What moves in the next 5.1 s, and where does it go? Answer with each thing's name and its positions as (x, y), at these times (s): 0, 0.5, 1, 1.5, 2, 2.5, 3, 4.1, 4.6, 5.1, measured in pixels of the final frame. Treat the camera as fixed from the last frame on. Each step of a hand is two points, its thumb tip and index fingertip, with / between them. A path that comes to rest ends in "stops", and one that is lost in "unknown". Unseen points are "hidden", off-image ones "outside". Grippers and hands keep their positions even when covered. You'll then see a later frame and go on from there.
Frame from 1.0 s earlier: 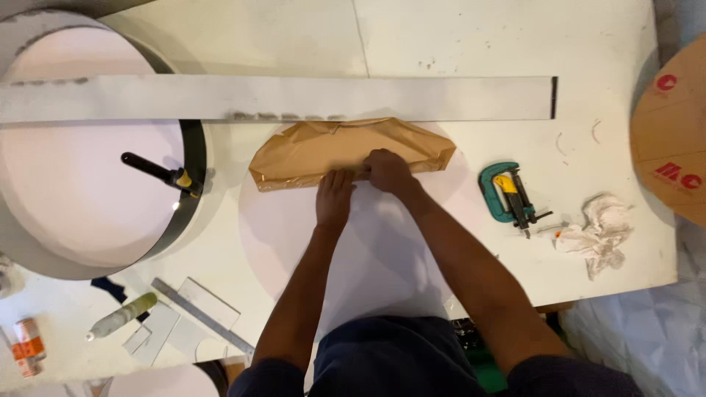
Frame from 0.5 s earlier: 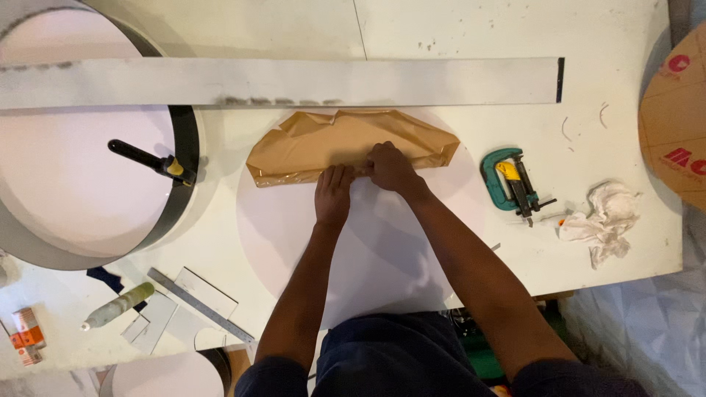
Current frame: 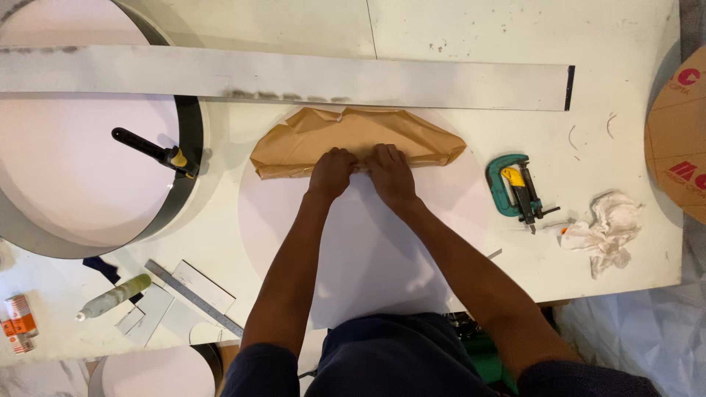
brown protective backing paper: (357, 141) (355, 137) (356, 134) (357, 129) (354, 133) (357, 136) (352, 127) (346, 123) (349, 119) (348, 115)
left hand: (348, 170)/(351, 166) (359, 168)/(352, 153) (349, 157)/(351, 157) (352, 152)/(354, 128) (343, 155)/(343, 154) (346, 147)/(342, 145) (344, 143)/(345, 140) (341, 185)/(326, 171) (347, 169)/(330, 128) (347, 163)/(328, 119)
right hand: (369, 172)/(371, 164) (375, 158)/(370, 148) (366, 170)/(368, 154) (368, 149)/(369, 148) (362, 150)/(371, 147) (359, 146)/(365, 150) (361, 140)/(365, 131) (357, 137)/(355, 130) (356, 122)/(355, 119) (359, 124)/(358, 113)

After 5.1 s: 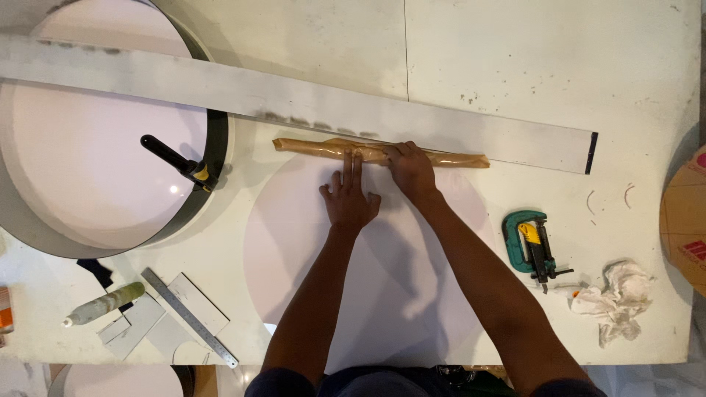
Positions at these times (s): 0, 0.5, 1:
right hand: (386, 162)/(386, 151) (385, 150)/(387, 147) (388, 141)/(394, 159)

